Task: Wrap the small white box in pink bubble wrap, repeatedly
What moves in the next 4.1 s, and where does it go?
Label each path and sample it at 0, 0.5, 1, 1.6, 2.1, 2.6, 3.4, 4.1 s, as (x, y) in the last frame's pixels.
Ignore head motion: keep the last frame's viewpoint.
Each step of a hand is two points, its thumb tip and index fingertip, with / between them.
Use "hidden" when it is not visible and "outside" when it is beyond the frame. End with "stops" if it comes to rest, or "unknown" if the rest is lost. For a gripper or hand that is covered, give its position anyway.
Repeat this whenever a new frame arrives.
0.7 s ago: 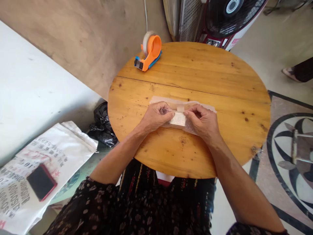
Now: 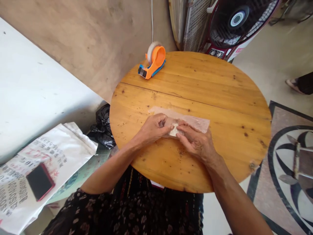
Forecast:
left hand: (172, 126)/(166, 128) (160, 125)/(156, 130) (160, 127)/(150, 118) (164, 125)/(158, 130) (171, 124)/(169, 123) (170, 126)/(169, 126) (173, 122)/(168, 124) (180, 123)/(178, 125)

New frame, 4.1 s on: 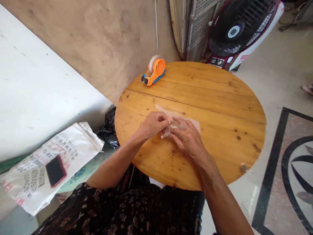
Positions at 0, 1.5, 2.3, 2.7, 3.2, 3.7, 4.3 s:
small white box: (168, 131) (178, 134) (176, 133) (176, 132) (177, 135) (178, 137) (174, 136)
pink bubble wrap sheet: (174, 121) (180, 131) (183, 130) (183, 131) (182, 132) (181, 131) (175, 126)
left hand: (171, 122)/(169, 125) (170, 132)/(178, 130) (170, 134)/(176, 137) (170, 134)/(176, 136) (170, 134)/(175, 135) (172, 135)/(176, 136) (169, 132)/(182, 122)
right hand: (172, 134)/(167, 131) (187, 136)/(187, 130) (197, 126)/(198, 123) (194, 124)/(195, 125) (188, 136)/(191, 143) (183, 135)/(185, 136) (175, 128)/(178, 128)

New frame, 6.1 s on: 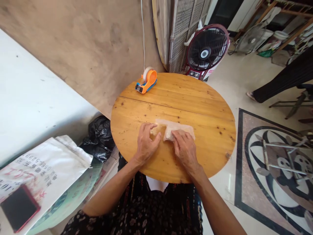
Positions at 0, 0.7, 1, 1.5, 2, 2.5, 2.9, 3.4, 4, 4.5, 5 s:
pink bubble wrap sheet: (173, 130) (175, 122) (175, 122) (174, 122) (174, 122) (174, 123) (173, 123) (173, 124) (173, 120) stops
left hand: (160, 133)/(158, 125) (170, 111)/(171, 112) (174, 112)/(174, 112) (175, 109)/(176, 110) (179, 113)/(175, 109) (173, 116)/(176, 110) (172, 116)/(176, 110) (170, 117)/(173, 114) (168, 133)/(177, 125) (174, 140)/(178, 134) (174, 140)/(176, 137)
right hand: (176, 139)/(171, 132) (175, 136)/(173, 138) (176, 137)/(174, 139) (176, 137)/(173, 138) (176, 136)/(173, 137) (176, 136)/(172, 137) (176, 136)/(172, 138) (176, 135)/(171, 137) (176, 135)/(170, 135) (177, 135)/(174, 121) (176, 121)/(178, 111)

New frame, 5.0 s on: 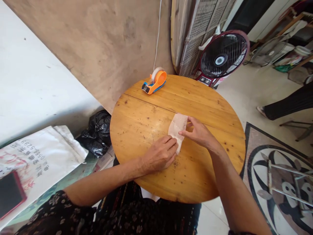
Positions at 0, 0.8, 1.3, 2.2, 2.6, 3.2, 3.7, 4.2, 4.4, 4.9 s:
right hand: (181, 130)/(184, 120) (182, 119)/(184, 116) (186, 121)/(185, 121) (180, 117)/(184, 124) (180, 119)/(181, 120) (180, 120)/(186, 117) (181, 119)/(184, 120) (181, 118)/(179, 117) stops

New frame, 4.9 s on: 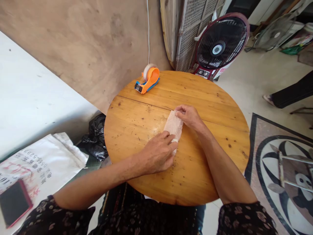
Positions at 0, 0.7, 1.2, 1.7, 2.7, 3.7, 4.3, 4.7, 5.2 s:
pink bubble wrap sheet: (173, 128) (171, 132) (166, 138) (165, 142) (168, 147) (167, 150) (168, 150) (170, 130) (170, 130)
left hand: (171, 154)/(173, 151) (171, 153)/(173, 151) (170, 156)/(173, 146) (168, 151)/(172, 147) (166, 147)/(167, 147) (162, 150)/(163, 152) (160, 148)/(163, 149) (165, 137)/(168, 129) (167, 125)/(167, 127)
right hand: (177, 114)/(174, 112) (176, 122)/(172, 115) (171, 131)/(164, 126) (172, 148)/(161, 145) (170, 159)/(160, 152) (175, 153)/(170, 151) (176, 151)/(170, 149) (174, 134)/(174, 129) (168, 136)/(170, 129)

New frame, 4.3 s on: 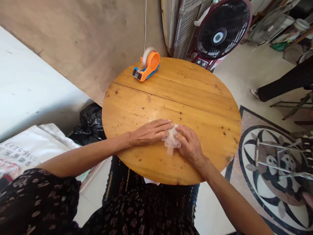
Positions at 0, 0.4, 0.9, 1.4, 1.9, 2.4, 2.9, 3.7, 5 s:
small white box: hidden (173, 121) (171, 124) (173, 128) (175, 128) stops
pink bubble wrap sheet: (172, 138) (174, 119) (173, 119) (173, 126) (175, 125) stops
left hand: (164, 137)/(166, 138) (169, 126)/(171, 119) (171, 114)/(170, 116) (169, 121)/(170, 114) (173, 128)/(175, 122) (173, 128)/(175, 123) (174, 127)/(176, 123) (176, 131)/(178, 123) (176, 131)/(177, 123)
right hand: (179, 139)/(173, 137) (177, 123)/(177, 118) (172, 124)/(173, 118) (175, 125)/(178, 129) (184, 120)/(182, 116) (176, 115)/(175, 117) (179, 114)/(179, 119) (180, 116)/(179, 121) (179, 115)/(177, 116)

